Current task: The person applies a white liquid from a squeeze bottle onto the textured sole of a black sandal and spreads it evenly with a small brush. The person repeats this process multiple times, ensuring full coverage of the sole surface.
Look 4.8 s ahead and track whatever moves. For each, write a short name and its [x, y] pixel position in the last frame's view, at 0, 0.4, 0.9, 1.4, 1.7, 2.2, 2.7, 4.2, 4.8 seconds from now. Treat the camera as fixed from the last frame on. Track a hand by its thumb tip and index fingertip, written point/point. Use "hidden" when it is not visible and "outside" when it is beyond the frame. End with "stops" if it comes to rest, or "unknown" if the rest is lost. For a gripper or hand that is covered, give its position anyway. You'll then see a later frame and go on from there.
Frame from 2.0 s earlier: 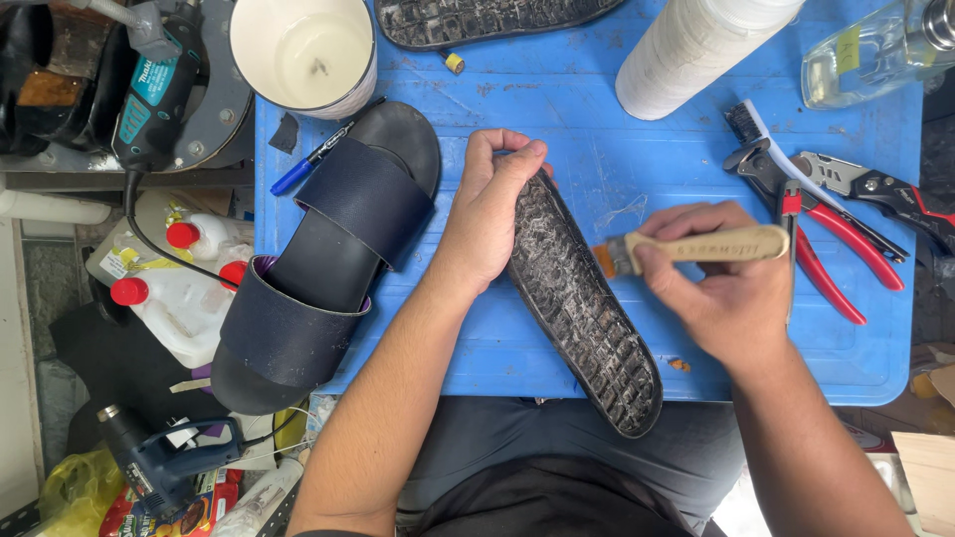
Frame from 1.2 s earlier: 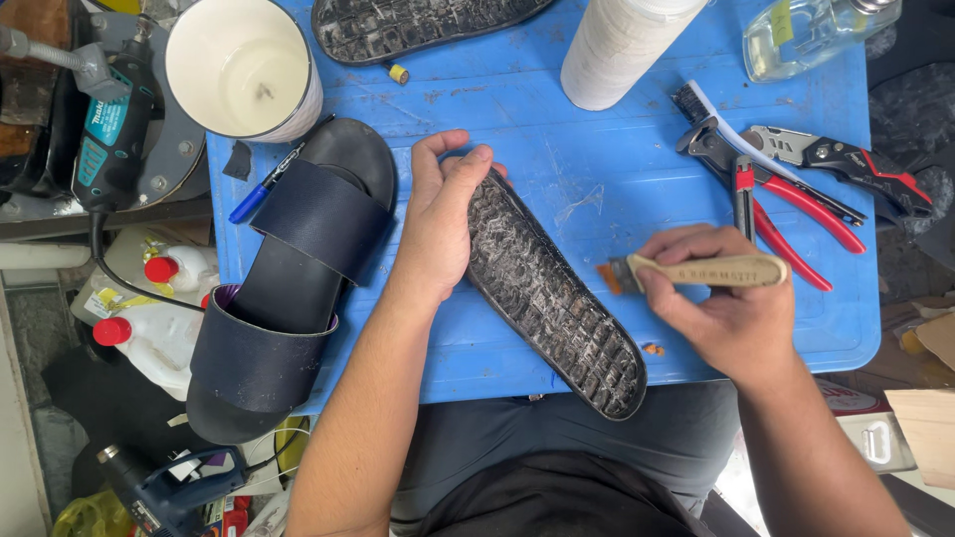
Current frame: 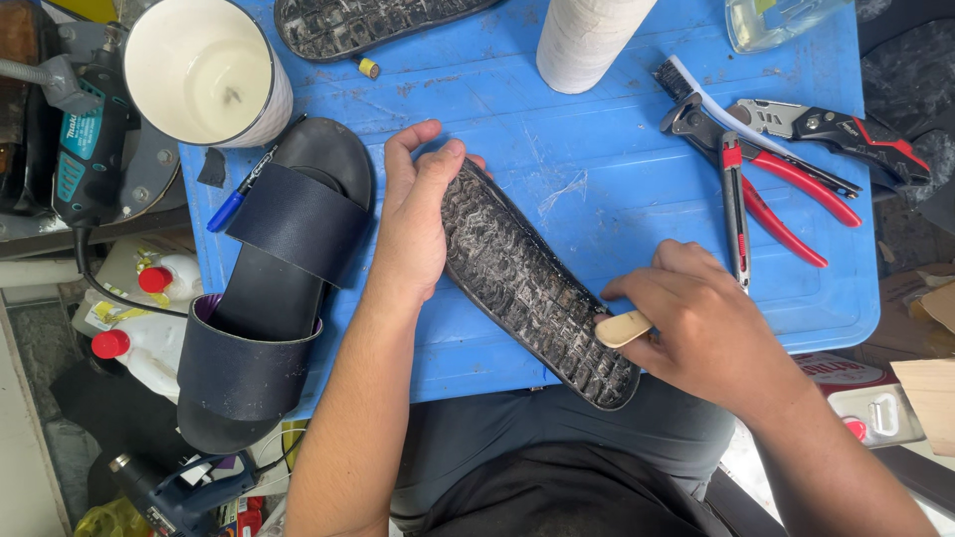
black textured sandal sole: [530, 280] [528, 281] [522, 275] [520, 279] [526, 279] [525, 282] [525, 282] [526, 282] [467, 230]
small wooden-handled brush: [622, 328] [659, 298] [687, 254] [715, 261] [648, 271] [676, 271] [645, 268] [686, 308] [686, 340]
left hand: [450, 145]/[441, 127] [450, 147]/[439, 127] [442, 144]/[432, 123] [438, 148]/[425, 124] [445, 150]/[430, 124] [445, 147]/[427, 125] [447, 148]/[430, 123] [447, 152]/[428, 128] [287, 140]/[340, 95]
right hand: [622, 334]/[615, 297] [634, 291]/[642, 276] [697, 268]/[714, 250] [665, 255]/[674, 234] [609, 276]/[617, 265] [638, 268]/[643, 259] [608, 266]/[615, 260] [651, 302]/[662, 295] [669, 328]/[643, 253]

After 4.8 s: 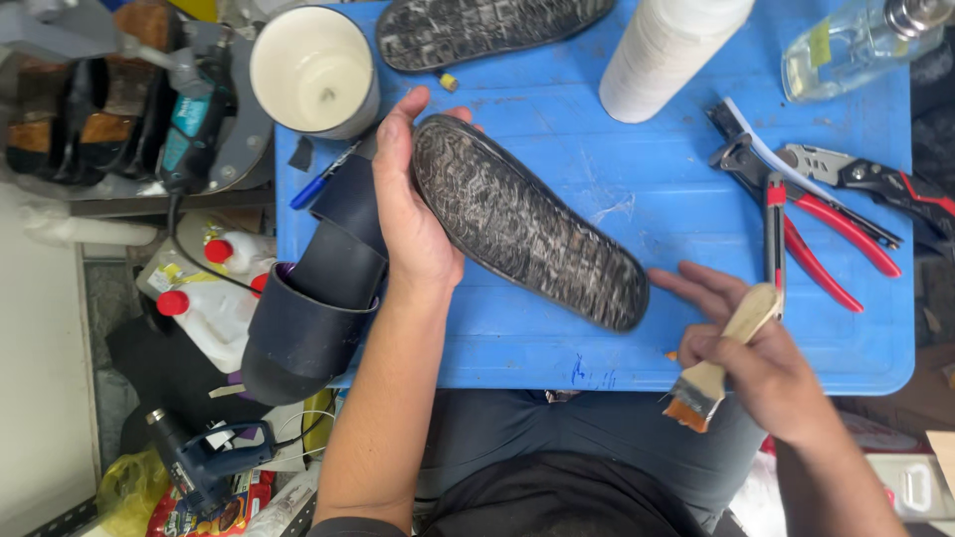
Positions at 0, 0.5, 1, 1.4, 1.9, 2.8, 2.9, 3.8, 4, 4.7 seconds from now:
black textured sandal sole: [525, 224] [486, 180] [449, 172] [461, 174] [450, 182] [449, 182] [448, 183] [444, 186] [437, 193] [436, 222]
small wooden-handled brush: [724, 358] [687, 293] [636, 150] [677, 162] [754, 184] [739, 198] [747, 196] [766, 187] stops
white squeeze bottle: [668, 45] [668, 45] [668, 45] [667, 68] [708, 117] [694, 129] [702, 126] [722, 125] stops
left hand: [384, 124]/[430, 92] [557, 252]/[529, 157] [505, 247]/[519, 170] [528, 241]/[473, 147] [524, 235]/[496, 180] [530, 239]/[507, 193] [532, 243]/[505, 192] [541, 263]/[494, 183] [544, 274]/[495, 188] [560, 290]/[537, 203]
right hand: [708, 344]/[688, 269] [671, 279]/[649, 218] [731, 57]/[601, 65] [742, 43]/[676, 47] [706, 147]/[710, 144] [677, 164]/[755, 132] [684, 161]/[764, 128] [702, 154]/[787, 114] stops

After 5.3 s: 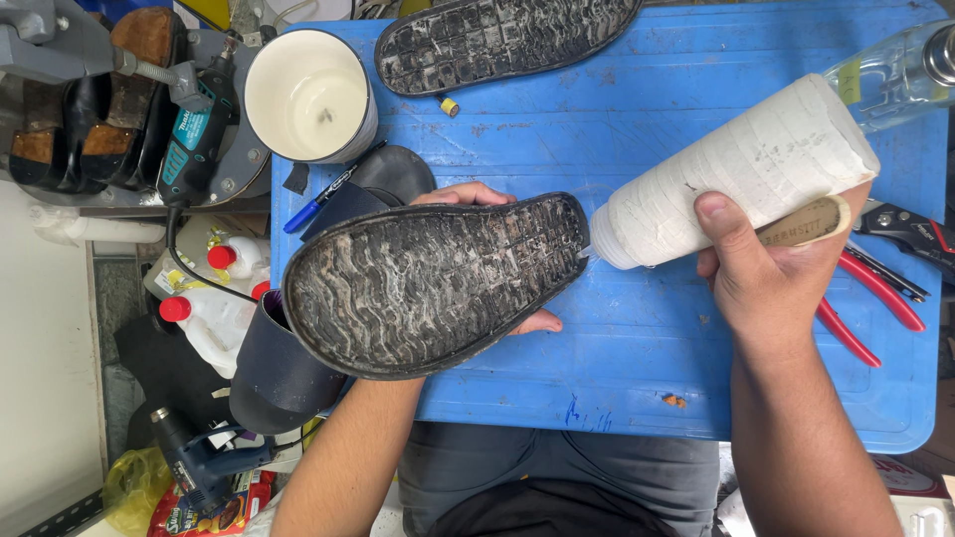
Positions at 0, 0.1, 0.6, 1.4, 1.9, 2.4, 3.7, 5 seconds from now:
black textured sandal sole: [436, 282] [436, 283] [440, 287] [439, 216] [452, 203] [458, 198] [450, 203] [453, 300]
small wooden-handled brush: [782, 230] [784, 228] [789, 227] [726, 243] [660, 200] [677, 233] [681, 262] [672, 270]
white squeeze bottle: [733, 176] [735, 176] [743, 172] [712, 157] [714, 74] [705, 91] stops
left hand: [549, 336]/[478, 191] [548, 338]/[479, 193] [554, 333]/[482, 199] [527, 301]/[447, 153] [513, 280]/[466, 162] [524, 275]/[474, 159] [544, 303]/[475, 165] [559, 353]/[544, 235]
right hand: [714, 190]/[807, 148] [719, 189]/[805, 147] [739, 186]/[747, 179] [826, 149]/[714, 147] [750, 115]/[614, 130] [701, 223]/[668, 213] [638, 256]/[656, 241] [624, 268]/[642, 252]

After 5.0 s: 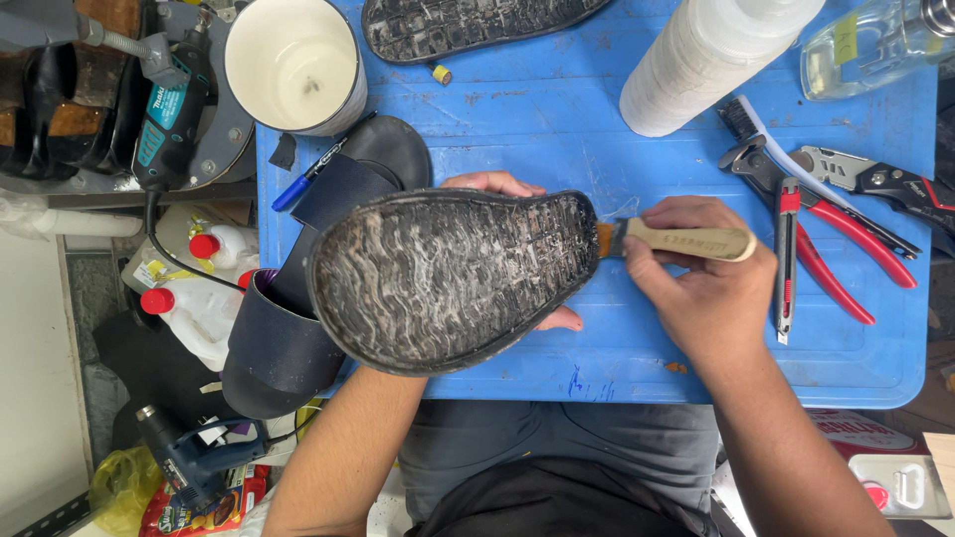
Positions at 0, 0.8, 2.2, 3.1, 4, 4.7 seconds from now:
black textured sandal sole: [455, 277] [480, 308] [478, 302] [520, 306] [536, 278] [532, 311]
small wooden-handled brush: [675, 240] [666, 238] [769, 219] [621, 270] [656, 274] [642, 282]
left hand: [565, 327]/[545, 209] [585, 328]/[518, 218] [583, 345]/[565, 265] [548, 426]/[455, 307] [577, 351]/[454, 247] [436, 160]/[496, 169]
right hand: [626, 241]/[645, 224] [624, 243]/[635, 234] [791, 206]/[755, 223] [591, 279]/[596, 258] [658, 244]/[641, 280] [639, 249]/[624, 284]

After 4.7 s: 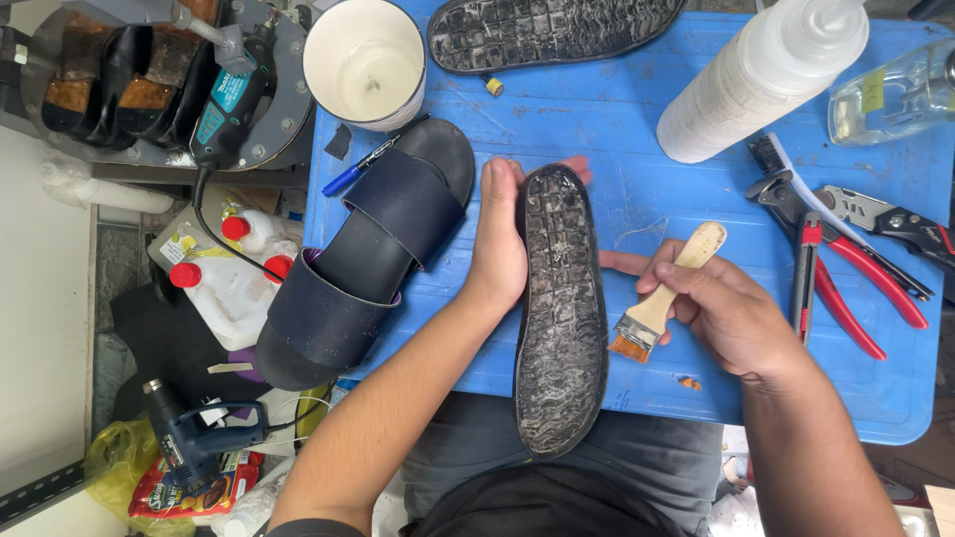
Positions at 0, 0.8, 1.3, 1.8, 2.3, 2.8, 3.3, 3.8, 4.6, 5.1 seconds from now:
black textured sandal sole: [561, 310] [561, 298] [561, 293] [569, 296] stops
small wooden-handled brush: [667, 292] [690, 196] [757, 181] [772, 206] [772, 215] [790, 244] [800, 284] [808, 316] [786, 339] [750, 323]
white squeeze bottle: [757, 79] [757, 79] [753, 97] [734, 136] [735, 144] [747, 178] [760, 216] [767, 247] [797, 269] [761, 243]
left hand: [488, 160]/[539, 176] [496, 148]/[513, 119] [490, 152]/[503, 117] [500, 153]/[501, 120] stops
right hand: [667, 261]/[649, 293] [813, 121]/[642, 98] [808, 105]/[734, 109] [718, 161]/[788, 138] [714, 172]/[798, 141] [734, 198]/[809, 170] [750, 238]/[800, 208] [758, 271]/[798, 242] [853, 290]/[796, 259] [866, 250]/[774, 218]

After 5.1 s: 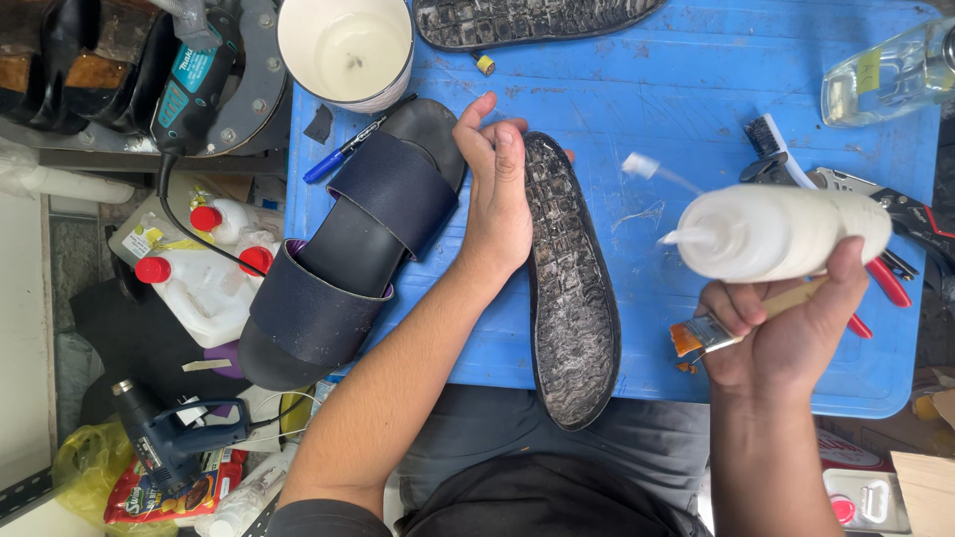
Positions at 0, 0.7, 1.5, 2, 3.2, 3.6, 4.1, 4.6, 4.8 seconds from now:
small wooden-handled brush: [755, 313] [676, 219] [685, 155] [672, 175] [679, 249] [680, 273] [686, 297] [763, 273] [769, 242]
white squeeze bottle: [776, 234] [739, 54] stops
left hand: [499, 136]/[494, 103] [525, 131]/[490, 98] [531, 141]/[496, 102] [533, 143]/[503, 100] [535, 137]/[500, 100] [536, 135]/[503, 98] [535, 136]/[503, 99] [532, 153]/[521, 85] [509, 147]/[539, 87]
right hand: [876, 239]/[782, 206] [724, 118]/[696, 148] [682, 172]/[705, 144] [653, 167]/[703, 169] [659, 228]/[716, 232] [656, 261]/[710, 259] [667, 288]/[719, 284] [756, 258]/[793, 260] [762, 231]/[784, 224]

